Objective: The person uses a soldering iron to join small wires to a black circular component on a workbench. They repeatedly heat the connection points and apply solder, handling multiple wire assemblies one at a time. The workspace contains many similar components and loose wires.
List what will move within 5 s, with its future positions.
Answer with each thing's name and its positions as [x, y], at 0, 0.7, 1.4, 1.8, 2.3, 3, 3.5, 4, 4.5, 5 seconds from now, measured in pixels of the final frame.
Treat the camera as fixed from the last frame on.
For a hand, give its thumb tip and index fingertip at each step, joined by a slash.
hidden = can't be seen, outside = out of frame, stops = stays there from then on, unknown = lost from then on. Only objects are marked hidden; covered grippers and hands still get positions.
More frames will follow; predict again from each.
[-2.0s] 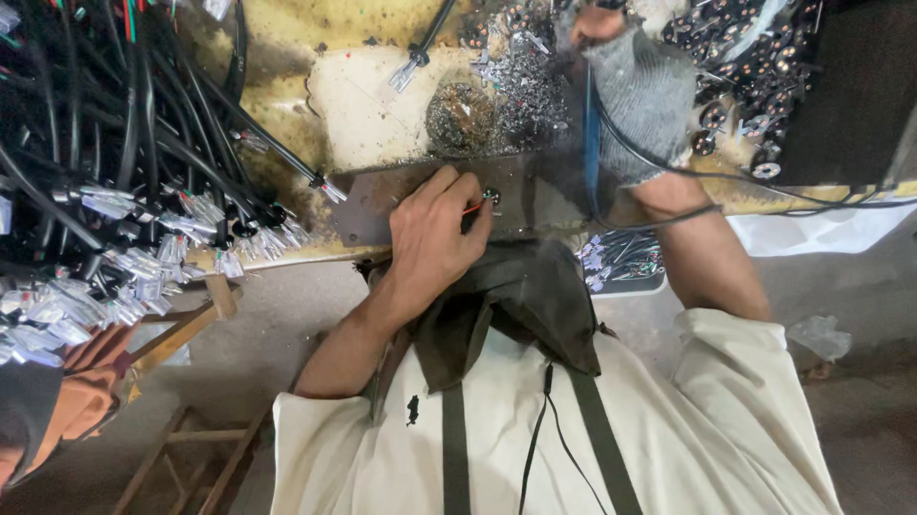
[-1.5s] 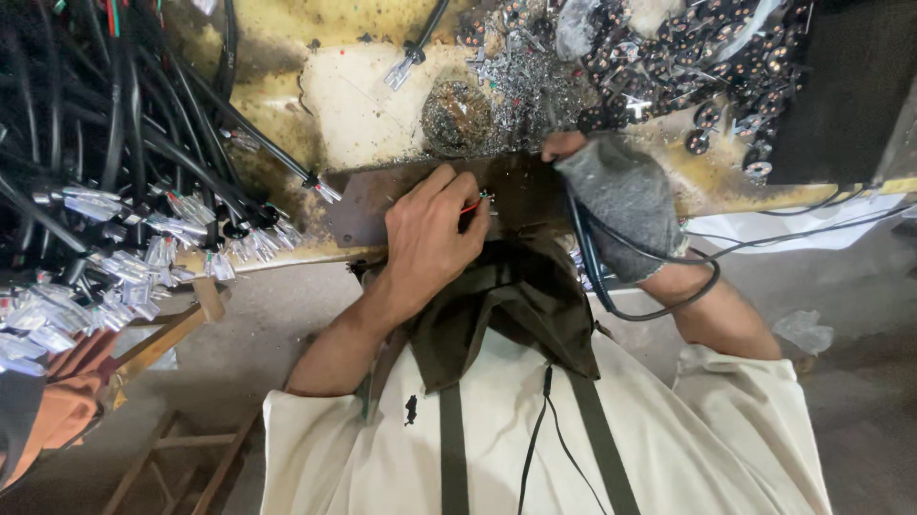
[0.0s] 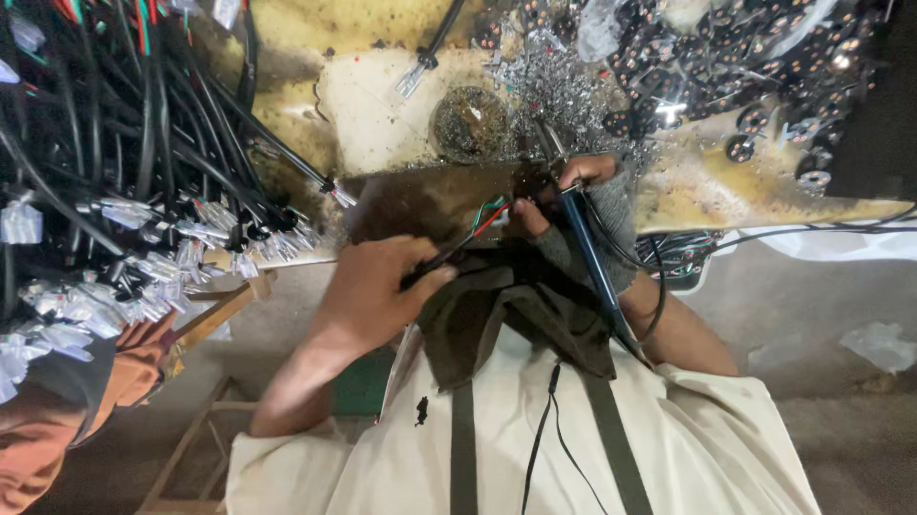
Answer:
blue soldering iron: [580, 229] [573, 239] [609, 226] [611, 231] [619, 215] [589, 240] [576, 247] [571, 288] [599, 274] [598, 281]
black cable with colored wires: hidden hidden [484, 226] [471, 228] [447, 241] [438, 196] [464, 220] [477, 234] [485, 231] [490, 230]
black round component: [529, 187] [516, 193] [516, 193] [516, 193] [516, 193] [509, 192] [502, 204] [509, 211] stops
left hand: [463, 259]/[447, 248] [175, 164]/[84, 111] [520, 220]/[518, 208] [501, 209]/[496, 215] [522, 230]/[518, 208] [462, 163]/[454, 157] [496, 204]/[486, 194] [501, 217]/[492, 208] [506, 212]/[495, 207] [511, 211]/[495, 211]
right hand: [525, 198]/[569, 177] [529, 204]/[562, 185] [548, 194]/[601, 170] [553, 201]/[598, 178] [539, 213]/[585, 166] [532, 218]/[577, 199] [532, 225]/[571, 197] [545, 258]/[550, 264] [577, 236]/[595, 228] [573, 252]/[589, 249]

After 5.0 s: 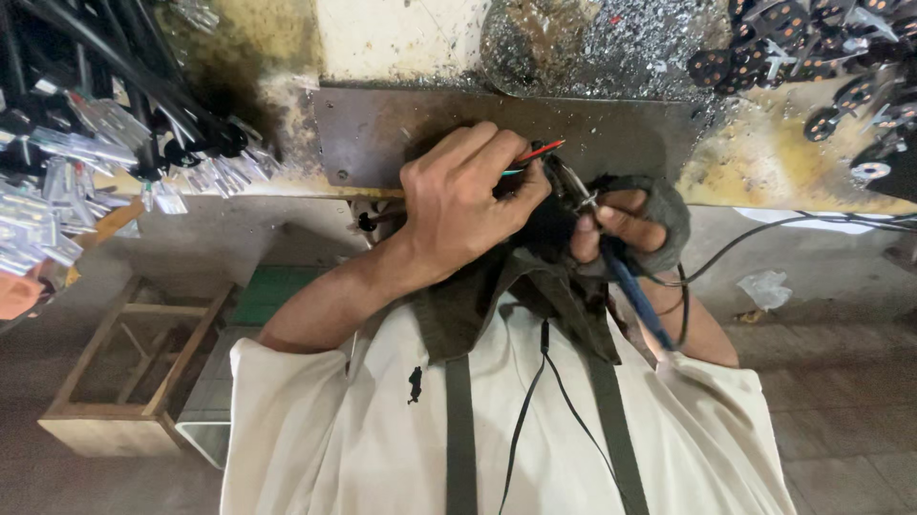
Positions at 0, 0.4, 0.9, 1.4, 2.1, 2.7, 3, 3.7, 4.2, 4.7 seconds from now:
blue soldering iron: [610, 250] [603, 248] [604, 234] [600, 188] [586, 194] [586, 199] [583, 210] [563, 212] [583, 223] [610, 257]
black cable with colored wires: [504, 179] [504, 174] [496, 169] [494, 160] [468, 175] [449, 119] [474, 158] [464, 194] [489, 188] [500, 188]
black round component: [546, 163] [546, 163] [544, 155] [542, 153] [558, 152] [534, 115] [542, 191] [546, 152] stops
left hand: [533, 158]/[516, 156] [532, 155]/[515, 155] [524, 149]/[510, 152] [523, 156]/[506, 143] [521, 157]/[524, 139] [487, 73]/[467, 99] [518, 134]/[489, 150] [528, 194]/[529, 190] [522, 161]/[513, 162] [530, 165]/[519, 166]
right hand: [584, 210]/[611, 214] [592, 214]/[617, 217] [568, 194]/[594, 191] [545, 139]/[599, 123] [526, 146]/[528, 140] [527, 166]/[536, 160] [517, 187]/[514, 174] [514, 191]/[539, 183] [552, 183]/[602, 157] [584, 213]/[611, 212]

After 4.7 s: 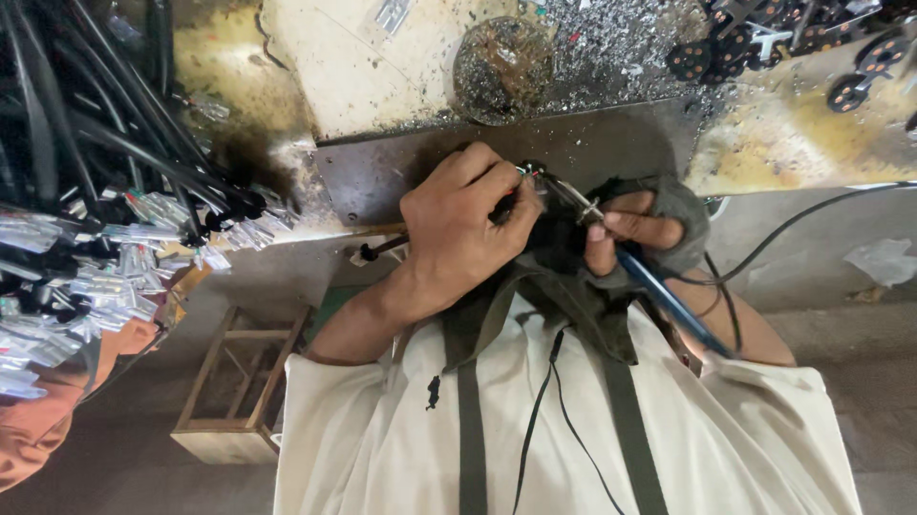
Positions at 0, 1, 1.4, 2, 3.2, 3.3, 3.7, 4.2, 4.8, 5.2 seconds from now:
blue soldering iron: [630, 260] [632, 275] [617, 269] [629, 262] [647, 186] [659, 181] [741, 138] [696, 126] [634, 229] [590, 234]
black cable with colored wires: [502, 207] [511, 206] [507, 199] [501, 196] [504, 183] [504, 182] [511, 180] [519, 177] stops
black round component: [532, 170] [536, 171] [533, 168] [532, 166] [534, 159] [533, 157] [536, 159] stops
left hand: [529, 180]/[517, 184] [533, 186]/[511, 182] [531, 184]/[509, 180] [530, 177]/[507, 177] [530, 169]/[507, 168] [531, 168]/[508, 163] [534, 167]/[511, 165] [538, 164]/[518, 160] stops
right hand: [599, 217]/[624, 215] [590, 230]/[614, 233] [581, 233]/[606, 240] [590, 218]/[610, 211] [619, 140]/[656, 149] [621, 114]/[670, 126] [705, 80]/[786, 70] [651, 60]/[683, 34] [632, 162]/[618, 154] [591, 200]/[576, 177]

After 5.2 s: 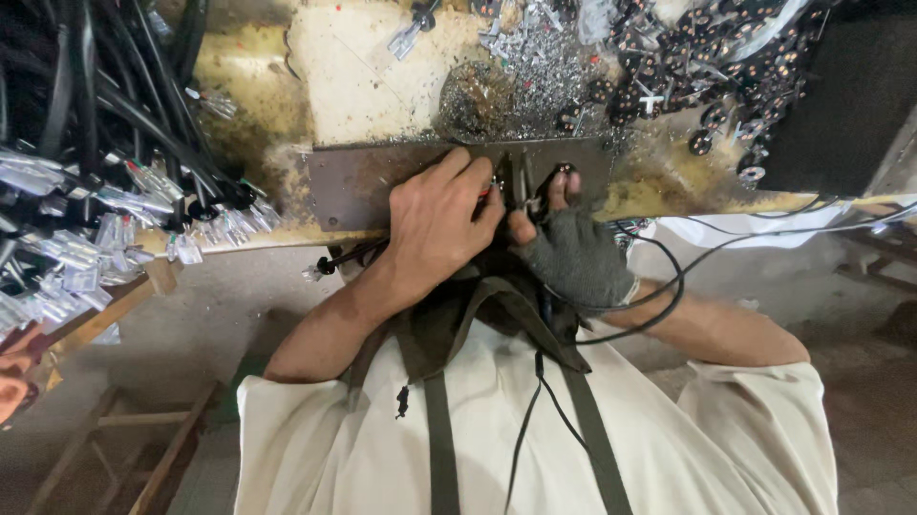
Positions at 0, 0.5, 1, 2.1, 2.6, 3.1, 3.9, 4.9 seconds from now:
blue soldering iron: [536, 250] [558, 227] [563, 214] [550, 215] [596, 207] [583, 201] stops
black cable with colored wires: hidden hidden hidden outside [498, 229] [464, 227] [479, 212] [422, 167]
black round component: [565, 170] [520, 185] [519, 176] [503, 174] [510, 174] stops
left hand: [495, 193]/[480, 186] [485, 200]/[468, 196] [489, 196]/[473, 194] outside/[0, 29] [494, 238]/[479, 238] [506, 209]/[503, 191] [491, 205]/[493, 184] [449, 143]/[439, 136]
right hand: [534, 223]/[523, 201] [517, 191]/[539, 174] [507, 183]/[561, 163] [503, 185]/[530, 168] [538, 192]/[592, 169] [515, 195]/[575, 160] [518, 184]/[570, 163] [518, 186]/[549, 184]

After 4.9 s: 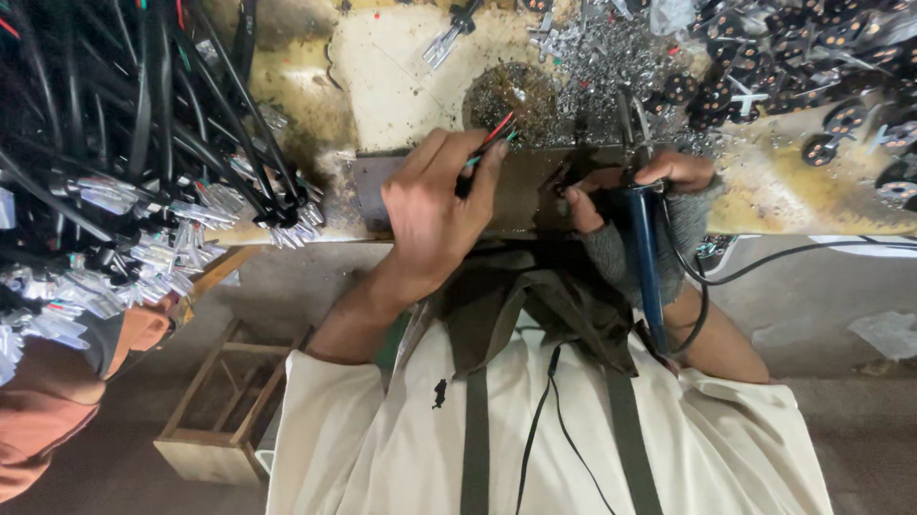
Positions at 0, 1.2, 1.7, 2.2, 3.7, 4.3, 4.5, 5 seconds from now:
blue soldering iron: [643, 222] [648, 279] [640, 283] [641, 286] [614, 264] [651, 250] [625, 216] [612, 231]
black cable with colored wires: [467, 172] [505, 215] [526, 213] [530, 214] [531, 213] [532, 212] [525, 208] [492, 213]
black round component: [563, 185] [561, 194] [561, 194] [561, 194] [561, 194] [557, 194] [550, 199] [537, 185]
left hand: [498, 146]/[486, 139] [543, 200]/[536, 187] [548, 197]/[537, 186] [551, 199]/[539, 191] [551, 194]/[541, 188] [552, 197]/[542, 186] [546, 215]/[540, 185] [527, 202]/[522, 195]
right hand: [574, 191]/[608, 193] [617, 237]/[645, 237] [617, 230]/[630, 241] [620, 245]/[648, 242] [586, 251]/[616, 234] [591, 226]/[598, 208] [547, 185]/[545, 169] [546, 191]/[545, 192]

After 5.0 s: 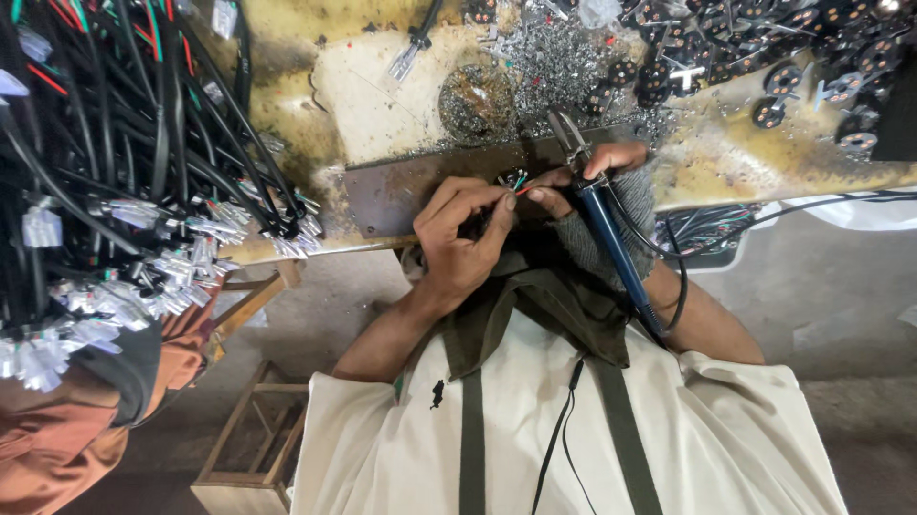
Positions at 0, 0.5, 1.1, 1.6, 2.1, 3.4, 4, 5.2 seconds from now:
blue soldering iron: [599, 222] [581, 226] [606, 245] [573, 240] [583, 239] [629, 272] [618, 284] [648, 264]
black cable with colored wires: [480, 215] [463, 210] [473, 193] [480, 231] [484, 221] [510, 210] stops
black round component: [513, 180] [502, 183] [517, 195] [507, 190] [507, 198] [519, 194] stops
left hand: [508, 198]/[502, 192] [489, 176]/[482, 181] [507, 170]/[489, 182] [518, 207]/[522, 209] [505, 207]/[495, 201] [520, 211]/[502, 196] [517, 207]/[501, 193] [514, 206]/[499, 191]
right hand: [531, 191]/[531, 193] [529, 185]/[550, 180] [534, 227]/[535, 217] [543, 202]/[539, 209] [534, 215]/[560, 208] [593, 242]/[610, 233] [586, 253]/[599, 257] [602, 238]/[618, 224]

